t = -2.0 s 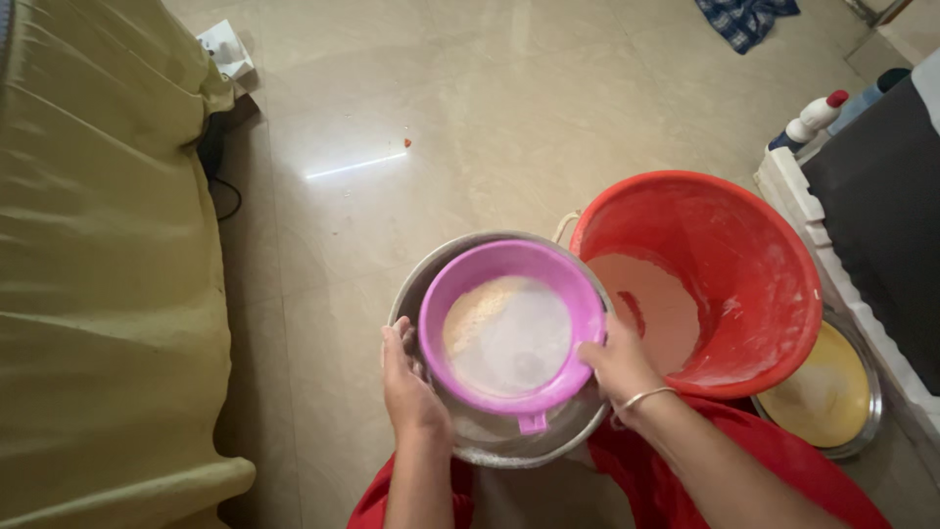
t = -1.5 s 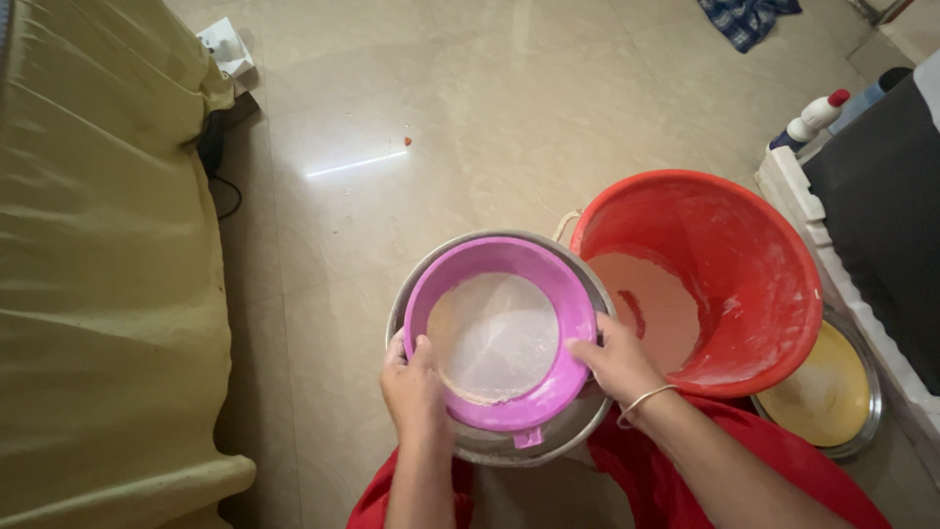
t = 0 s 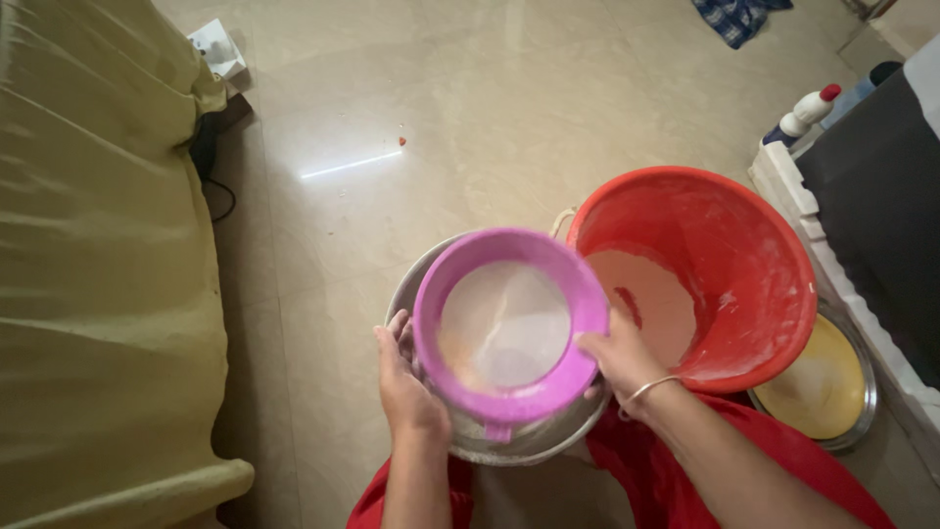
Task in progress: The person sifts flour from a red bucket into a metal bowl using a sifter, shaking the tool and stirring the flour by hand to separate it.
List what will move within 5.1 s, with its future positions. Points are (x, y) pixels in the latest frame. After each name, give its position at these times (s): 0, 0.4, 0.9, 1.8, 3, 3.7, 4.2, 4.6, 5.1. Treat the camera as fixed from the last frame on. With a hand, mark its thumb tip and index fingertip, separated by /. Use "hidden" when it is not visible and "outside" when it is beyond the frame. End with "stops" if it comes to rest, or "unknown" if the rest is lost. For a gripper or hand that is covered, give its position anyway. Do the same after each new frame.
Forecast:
pink plastic sieve: (511, 325) (506, 332) (511, 323) (510, 329) (465, 282) (456, 284) (454, 289) (451, 278) (443, 278)
left hand: (375, 332)/(406, 308) (374, 331)/(413, 305) (373, 334)/(408, 306) (375, 332)/(408, 309) (386, 329)/(402, 311) (384, 329)/(405, 320) (381, 332)/(396, 315) (376, 329)/(392, 325) (370, 337)/(393, 329)
right hand: (577, 336)/(571, 306) (571, 343)/(562, 321) (576, 339)/(567, 322) (579, 336)/(569, 329) (430, 447)/(431, 384) (576, 476)/(545, 413) (565, 425)/(566, 388) (538, 381)/(541, 362) (585, 458)/(585, 422)

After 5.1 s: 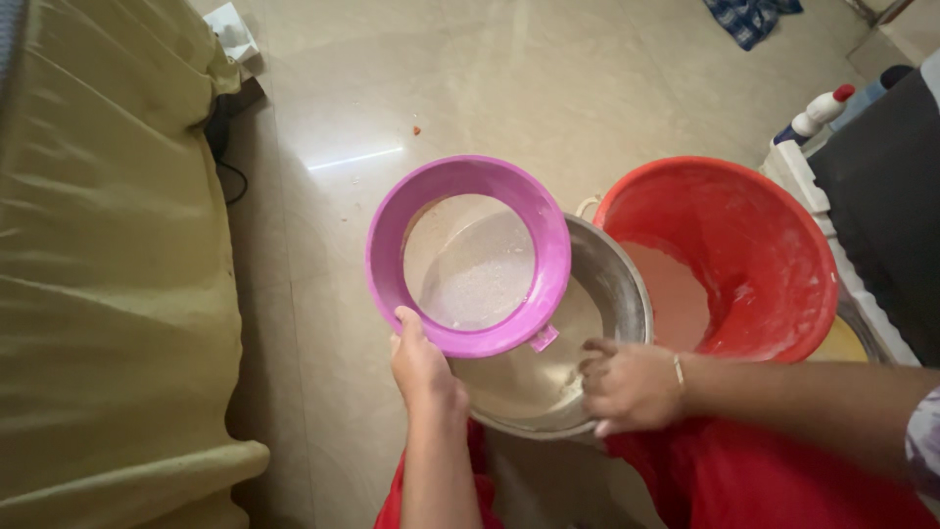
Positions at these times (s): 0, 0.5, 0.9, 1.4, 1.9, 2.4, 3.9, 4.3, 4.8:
pink plastic sieve: (468, 257) (466, 252) (470, 252) (456, 252) (456, 248) (531, 273) (531, 295) (543, 277) (536, 298)
left hand: (397, 309)/(416, 306) (395, 302)/(412, 298) (400, 305)/(420, 299) (392, 311)/(414, 305) (386, 311)/(404, 305) (453, 298)/(466, 290) (407, 313)/(457, 293) (404, 315)/(451, 308) (401, 321)/(453, 310)
right hand: (602, 437)/(601, 403) (587, 251)/(591, 219) (614, 369)/(653, 336) (520, 272)/(513, 236) (500, 308)/(482, 303) (593, 334)/(593, 319) (612, 304)/(605, 293) (620, 299)/(611, 291) (608, 305)/(598, 297)

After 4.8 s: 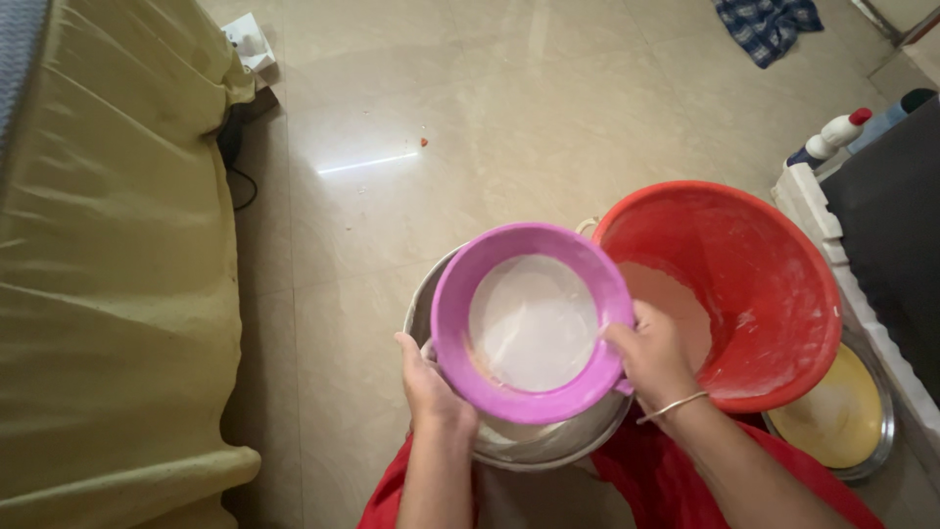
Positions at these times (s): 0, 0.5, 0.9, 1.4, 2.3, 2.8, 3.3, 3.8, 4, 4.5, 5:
pink plastic sieve: (532, 322) (542, 323) (549, 317) (550, 329) (777, 312) outside outside (939, 298) (701, 261) (556, 327) (552, 330)
left hand: (396, 341)/(449, 330) (408, 329)/(457, 320) (397, 334)/(435, 329) (395, 331)/(442, 326) (479, 332)/(498, 334) (510, 335)/(509, 336) (503, 339)/(503, 339) (465, 342)/(472, 347) (451, 340)/(459, 346) (415, 348)/(425, 346) (417, 352)/(426, 350)
right hand: (604, 333)/(595, 323) (618, 325)/(607, 314) (623, 328)/(618, 321) (627, 331)/(616, 320) (875, 341)/(869, 322) outside (924, 395)/(926, 406) outside (807, 312)/(816, 312) (622, 315)/(626, 321) (628, 323)/(622, 326)

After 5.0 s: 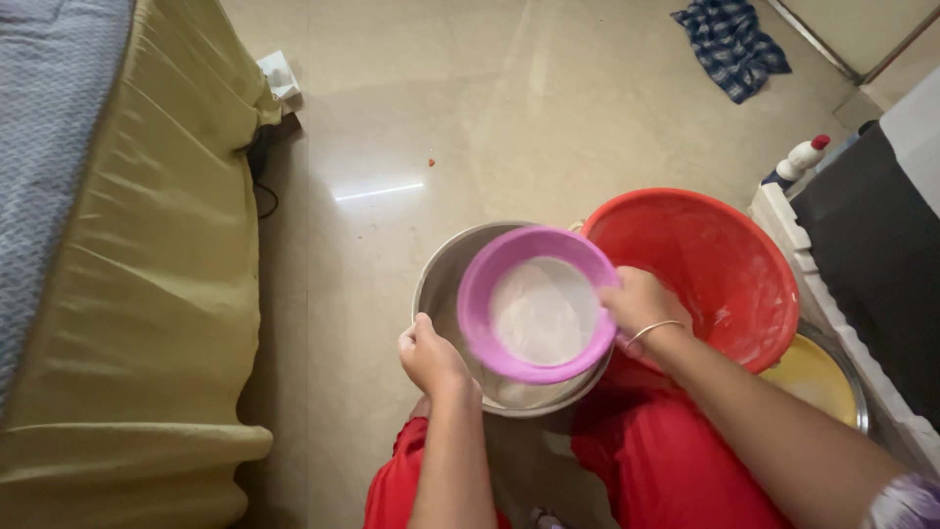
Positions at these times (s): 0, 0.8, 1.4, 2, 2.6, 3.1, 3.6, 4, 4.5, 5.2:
pink plastic sieve: (538, 304) (536, 297) (537, 305) (528, 298) (658, 249) (684, 320) (668, 330) (634, 344) (622, 342) (611, 342)
left hand: (420, 317)/(428, 319) (430, 313)/(440, 317) (426, 317)/(436, 322) (414, 319)/(432, 321) (475, 314)/(484, 321) (480, 316)/(492, 322) (466, 313)/(481, 320) (477, 313)/(490, 316) stops
right hand: (603, 296)/(598, 300) (603, 294)/(597, 297) (598, 303)/(603, 301) (590, 316)/(598, 321) (703, 288)/(713, 287) (699, 333)/(705, 336) (679, 341)/(691, 337) (666, 350)/(664, 350) (629, 360)/(642, 329) (630, 373)/(632, 344)

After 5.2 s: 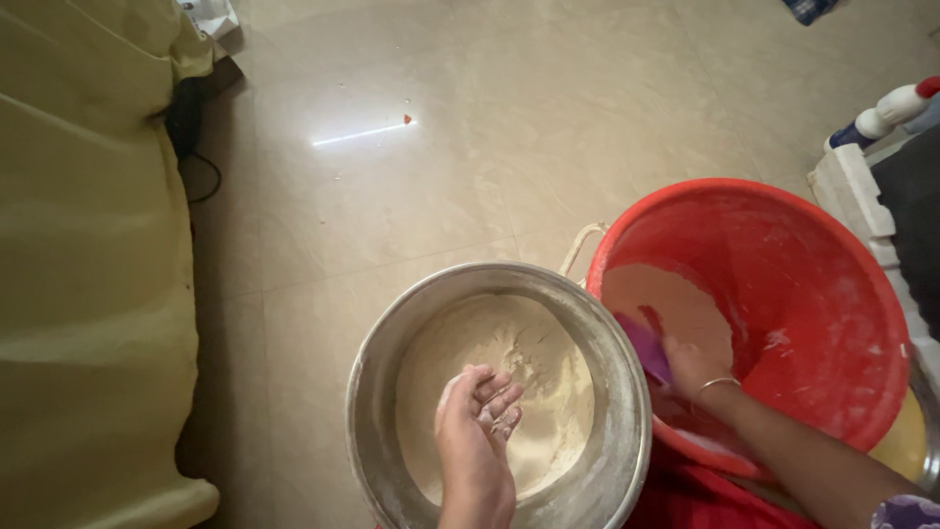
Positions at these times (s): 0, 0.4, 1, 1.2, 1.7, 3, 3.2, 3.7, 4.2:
pink plastic sieve: (643, 350) (692, 313) (657, 320) (667, 334) (652, 316) (657, 330) (649, 332) (645, 329) (655, 324)
left hand: (468, 375)/(485, 372) (454, 381)/(477, 380) (452, 384)/(479, 385) (451, 383)/(480, 384) (462, 385)/(486, 385) (462, 385)/(488, 389) (467, 387)/(490, 390) (482, 392)/(496, 398) (478, 393)/(494, 398)
right hand: (667, 390)/(670, 353) (700, 321)/(734, 330) (685, 309)/(690, 330) (702, 327)/(698, 339) (677, 303)/(682, 321) (688, 317)/(668, 303) (687, 338)/(679, 330) (691, 330)/(685, 327) (700, 331)/(700, 341)

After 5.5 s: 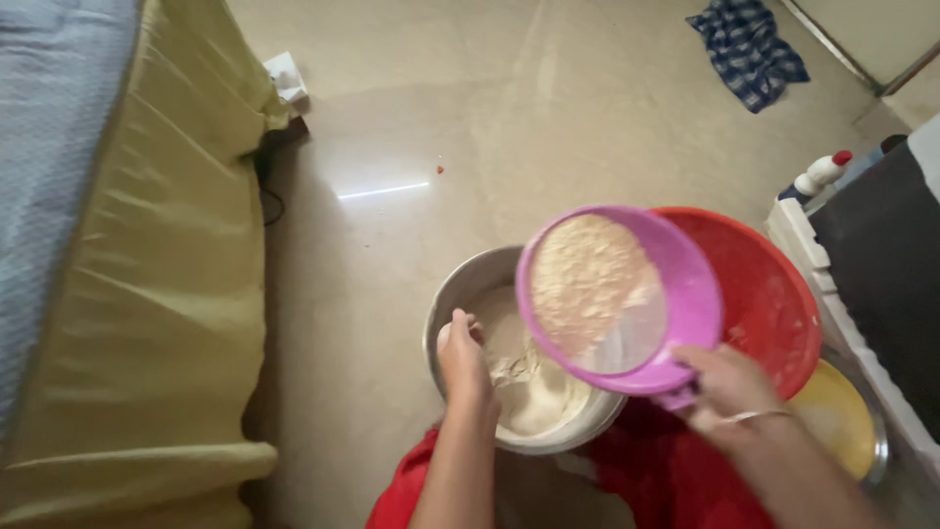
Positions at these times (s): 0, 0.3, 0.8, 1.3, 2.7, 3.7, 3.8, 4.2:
pink plastic sieve: (618, 300) (541, 326) (527, 328) (534, 332) (541, 322) (533, 326) (536, 323) (530, 332)
left hand: (456, 312)/(477, 317) (418, 314)/(459, 306) (400, 325)/(442, 316) stops
right hand: (676, 347)/(668, 348) (593, 364)/(590, 346) (582, 365)/(579, 353) (589, 364)/(583, 352) (600, 357)/(595, 336) (591, 360)/(586, 347) stops

